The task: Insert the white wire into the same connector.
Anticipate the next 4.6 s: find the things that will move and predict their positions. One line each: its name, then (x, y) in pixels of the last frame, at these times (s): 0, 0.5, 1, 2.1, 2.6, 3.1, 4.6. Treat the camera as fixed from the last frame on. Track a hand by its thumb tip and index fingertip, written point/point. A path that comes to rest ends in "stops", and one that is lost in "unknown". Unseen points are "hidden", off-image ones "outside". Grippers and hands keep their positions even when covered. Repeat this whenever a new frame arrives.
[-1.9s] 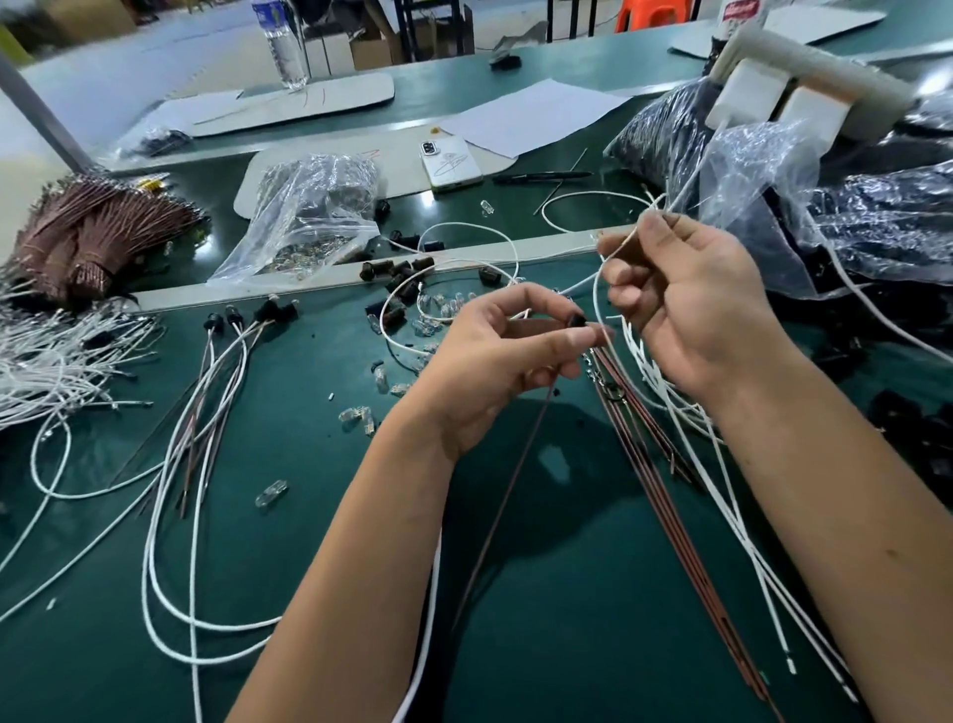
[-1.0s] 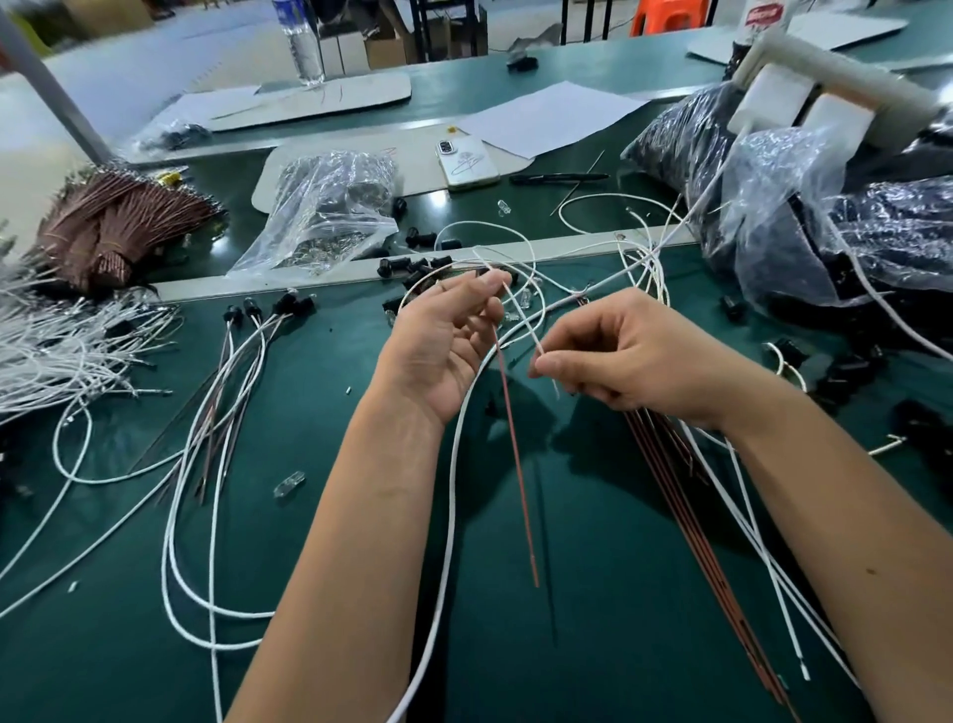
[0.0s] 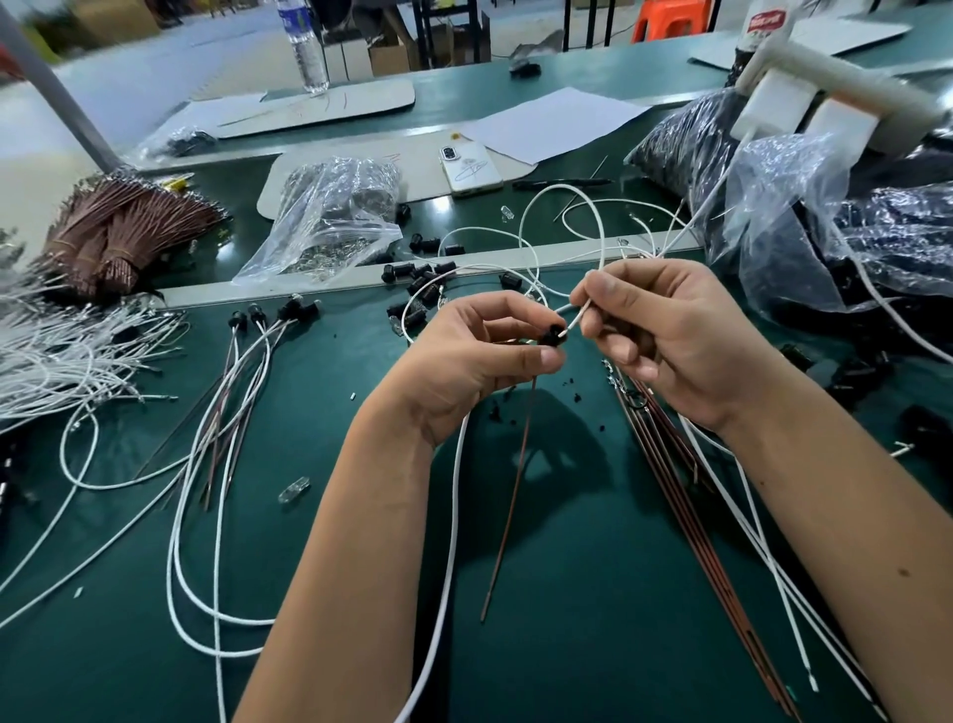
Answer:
black connector with brown wire: (552, 335) (535, 299) (533, 299) (545, 286) (546, 281) (549, 282) (533, 282)
white wire: (563, 186) (652, 203) (635, 211) (650, 258) (653, 255) (655, 261) (647, 263)
left hand: (559, 368)/(559, 333) (548, 324)/(545, 302) (526, 289)/(534, 296) (540, 299)/(557, 278) (540, 299)/(552, 273) (543, 299)/(556, 278) (545, 301)/(547, 287)
right hand: (592, 281)/(579, 303) (596, 261)/(596, 289) (544, 331)/(549, 348) (552, 317)/(555, 344) (555, 314)/(536, 330) (553, 313)/(538, 331) (544, 330)/(540, 350)

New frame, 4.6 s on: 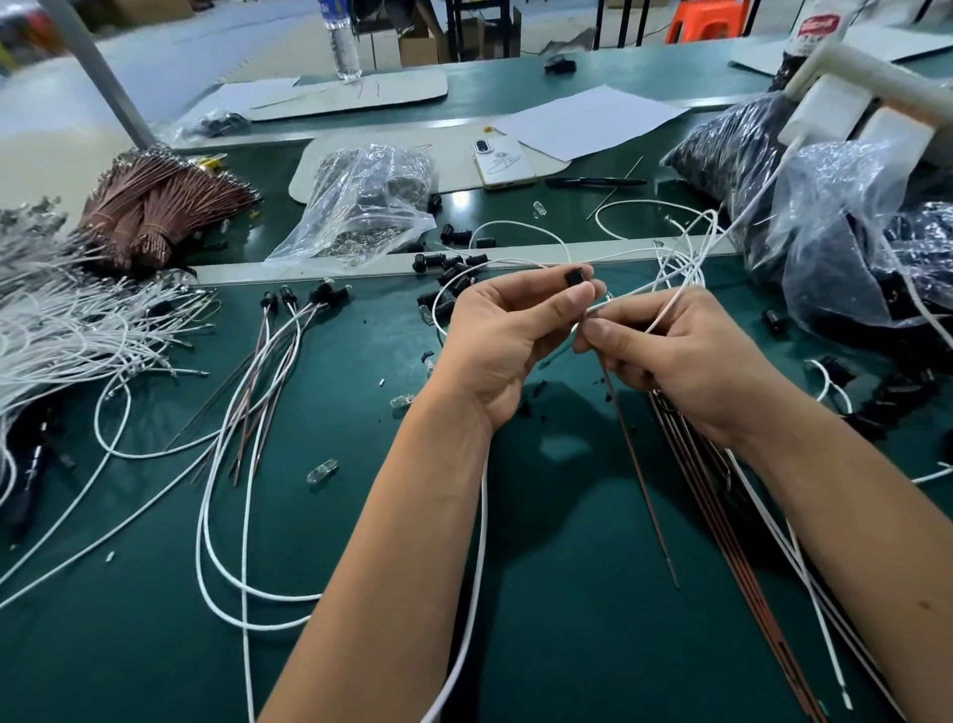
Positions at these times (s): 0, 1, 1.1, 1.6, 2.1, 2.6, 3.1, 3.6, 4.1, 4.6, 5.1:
black connector with brown wire: (575, 277) (562, 276) (571, 297) (584, 302) (581, 304) (583, 309) (583, 308) (586, 308) (590, 313) (608, 304) (611, 314)
white wire: (697, 264) (708, 256) (736, 250) (764, 233) (792, 233) (799, 249) (808, 257) stops
left hand: (586, 297)/(588, 283) (576, 303)/(572, 284) (577, 321)/(579, 293) (593, 329)/(595, 293) (594, 327)/(598, 291) (592, 333)/(599, 300) (591, 335)/(597, 301) (593, 335)/(603, 300) (592, 338)/(594, 289) (598, 312)/(608, 306) (602, 320)/(611, 321)
right hand: (584, 326)/(577, 346) (585, 325)/(577, 335) (617, 296)/(603, 292) (639, 269)/(639, 261) (613, 282)/(624, 267) (598, 300)/(604, 295) (600, 297)/(605, 296) (600, 298)/(608, 298) (602, 295)/(611, 294) (622, 285)/(624, 298) (622, 289)/(618, 303)

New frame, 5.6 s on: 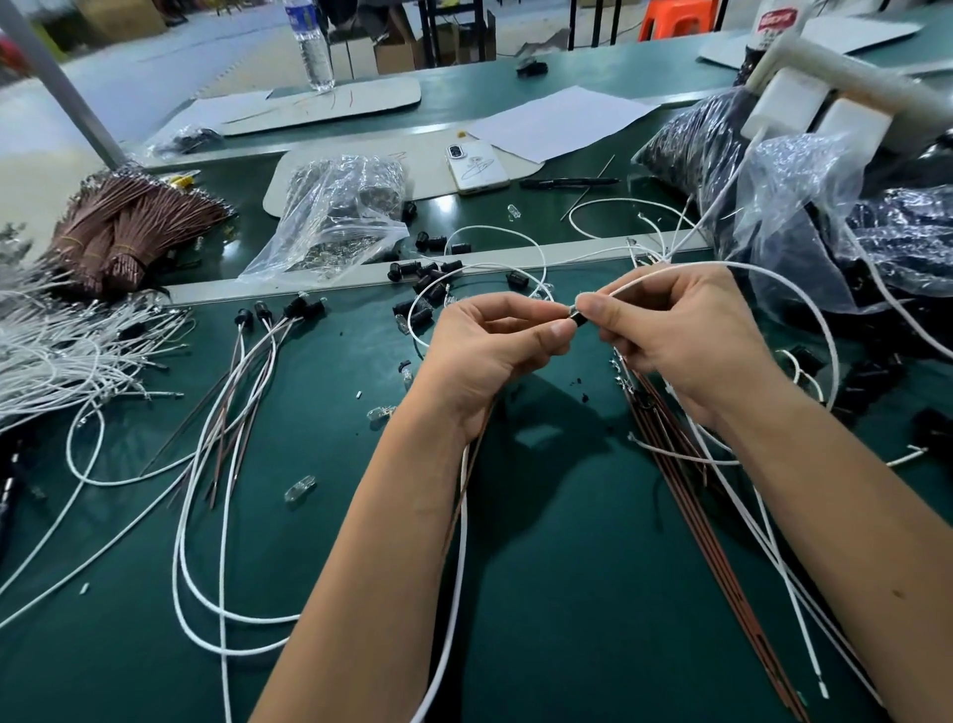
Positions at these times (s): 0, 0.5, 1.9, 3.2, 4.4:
black connector with brown wire: (578, 318) (581, 319) (495, 267) (532, 275) (566, 290)
white wire: (782, 279) (771, 307) (548, 329) (632, 492) (656, 554)
left hand: (573, 334)/(566, 322) (575, 344)/(569, 325) (504, 279)/(504, 275) (533, 287)/(536, 272) (578, 316)/(567, 284)
right hand: (573, 297)/(589, 313) (588, 304)/(596, 322) (555, 346)/(567, 362) (554, 352)/(546, 393) (557, 320)/(562, 344)

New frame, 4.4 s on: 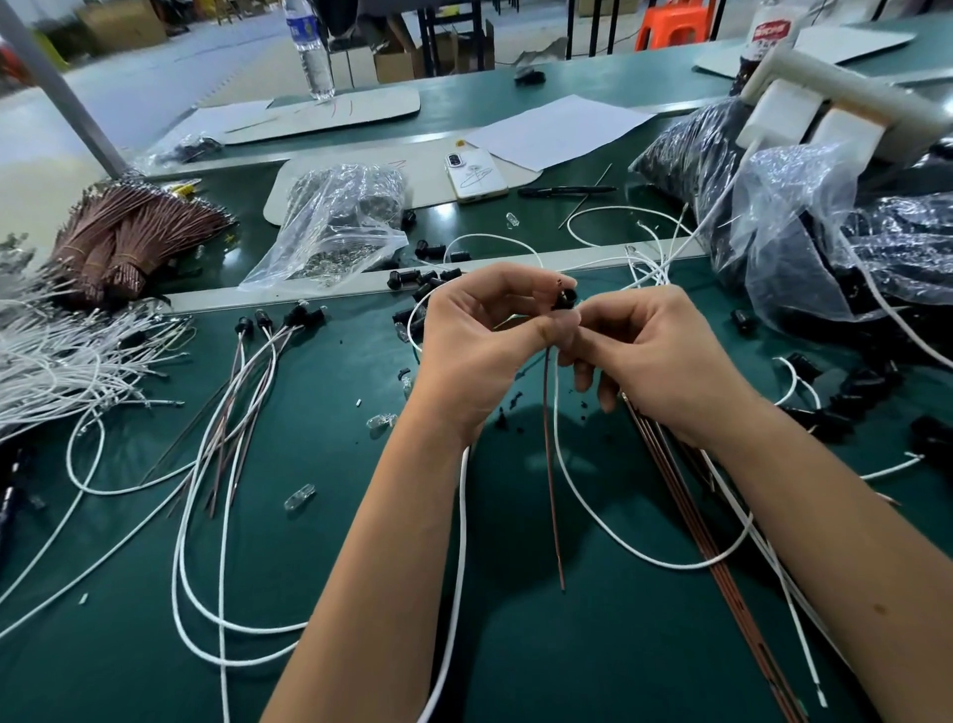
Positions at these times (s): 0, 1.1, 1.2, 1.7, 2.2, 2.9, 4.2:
white wire: (655, 562) (713, 545) (707, 552) (713, 549) (701, 563) (682, 555) (681, 549)
right hand: (555, 329)/(560, 353) (564, 317)/(568, 333) (568, 313)/(576, 329) (560, 319)/(561, 316) (559, 317)/(559, 314) (573, 300)/(566, 294) (584, 290)/(570, 278)

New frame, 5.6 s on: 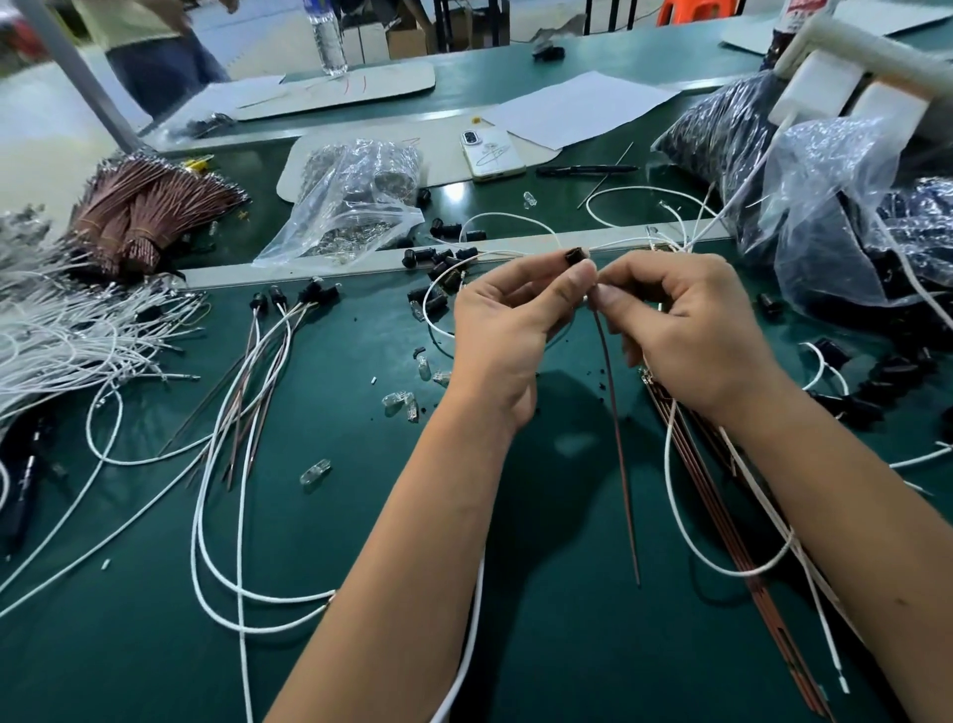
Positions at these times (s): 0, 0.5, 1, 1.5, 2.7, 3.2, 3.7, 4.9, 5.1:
black connector with brown wire: (575, 256) (573, 258) (573, 262) (579, 264) (608, 252) (595, 245) (601, 251) (613, 261) (609, 263)
white wire: (703, 558) (700, 560) (693, 557) (687, 556) (695, 541) (699, 550) (692, 547) (684, 539) (686, 539)
left hand: (587, 283)/(581, 267) (590, 278)/(587, 270) (591, 283)/(587, 276) (597, 285)/(586, 278) (615, 288)/(604, 236) (598, 283)/(588, 233) (605, 287)/(598, 247) (624, 292)/(611, 252) (625, 291)/(610, 253)
right hand: (591, 288)/(588, 306) (592, 291)/(587, 311) (593, 294)/(589, 311) (594, 285)/(590, 299) (609, 263)/(594, 253) (604, 267)/(603, 261) (614, 272)/(605, 262) (633, 263)/(616, 263) (635, 266)/(611, 258)

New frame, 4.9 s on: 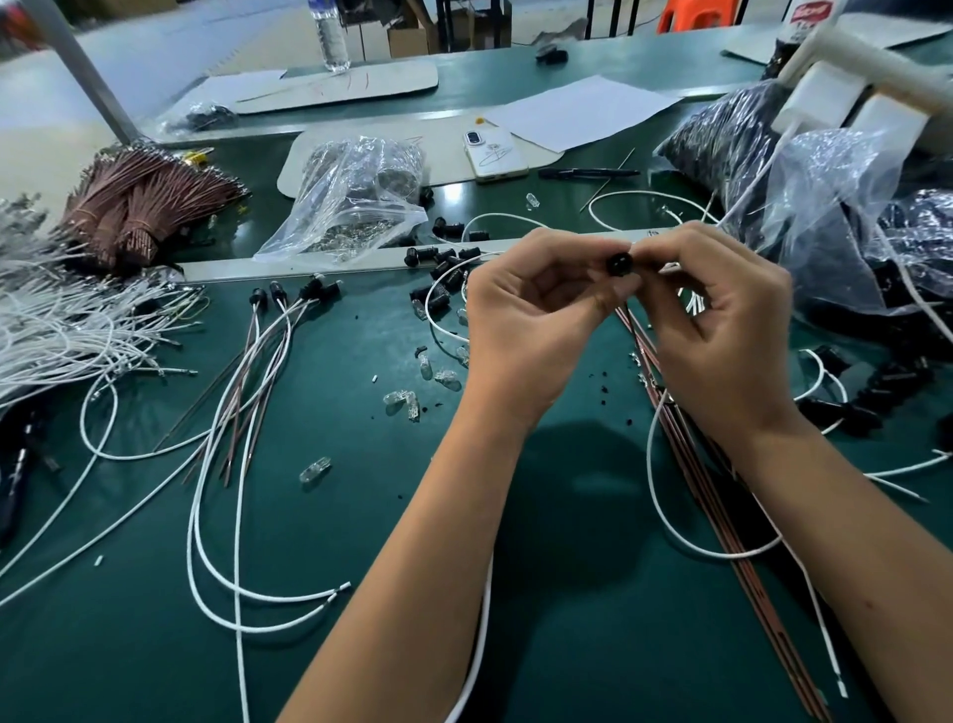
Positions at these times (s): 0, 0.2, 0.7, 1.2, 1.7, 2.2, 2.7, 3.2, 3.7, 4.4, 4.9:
black connector with brown wire: (619, 264) (616, 266) (608, 271) (605, 267) (607, 273) (582, 255) (444, 224) (456, 236) (556, 324) (556, 305) (563, 318)
white wire: (685, 543) (687, 542) (689, 545) (686, 547) (685, 547) (693, 560) (658, 404) (587, 509) (652, 521) (652, 516) (656, 508)
small clear bulb: hidden hidden hidden hidden hidden hidden hidden hidden (604, 283) (588, 294) (580, 311)
left hand: (629, 295)/(618, 255) (631, 294)/(617, 256) (626, 294)/(609, 259) (621, 294)/(604, 265) (624, 293)/(607, 267) (594, 283)/(578, 262) (470, 249)/(471, 228) (485, 267)/(465, 243) (564, 348)/(552, 326) (567, 326)/(547, 308) (562, 342)/(559, 317)
right hand: (639, 266)/(622, 266) (641, 269)/(617, 260) (634, 261)/(621, 257) (626, 267)/(613, 263) (632, 267)/(614, 267) (599, 280)/(598, 288) (522, 327)/(517, 321) (461, 366)/(461, 362) (608, 267)/(616, 263) (603, 289)/(600, 285) (592, 307)/(586, 306)

